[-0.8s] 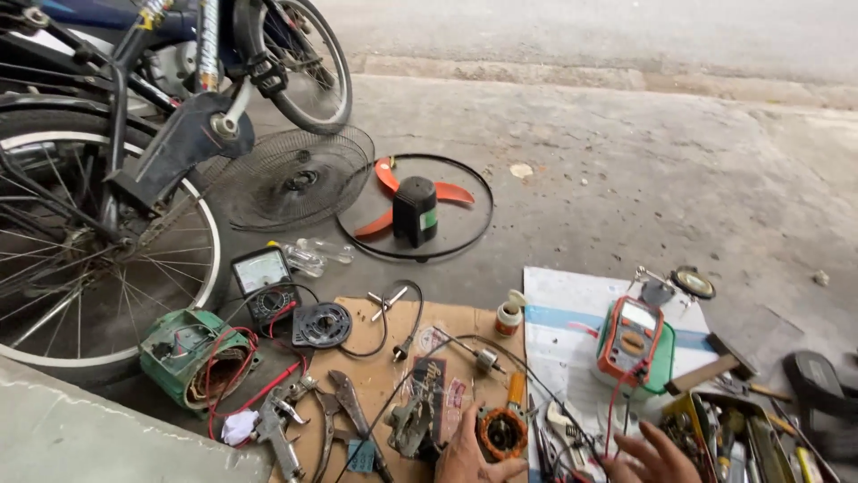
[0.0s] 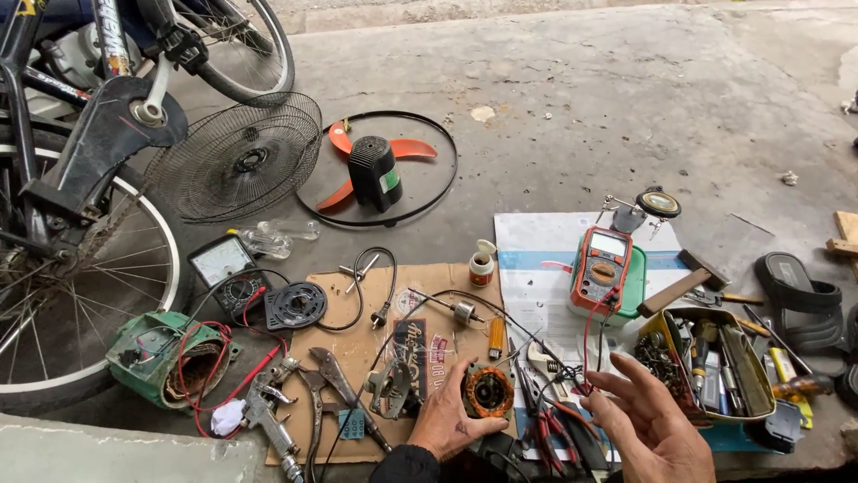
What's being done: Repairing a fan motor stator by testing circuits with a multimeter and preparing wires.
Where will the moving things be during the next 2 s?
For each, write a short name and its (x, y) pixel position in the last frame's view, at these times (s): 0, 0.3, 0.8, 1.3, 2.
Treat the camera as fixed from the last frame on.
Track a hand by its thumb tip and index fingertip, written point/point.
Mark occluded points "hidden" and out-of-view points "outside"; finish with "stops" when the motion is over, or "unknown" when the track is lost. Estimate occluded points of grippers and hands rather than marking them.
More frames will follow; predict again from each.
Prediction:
right hand: (599, 411)/(614, 364) (600, 410)/(609, 365) (596, 409)/(603, 365) (591, 402)/(598, 363) (569, 403)/(581, 358)

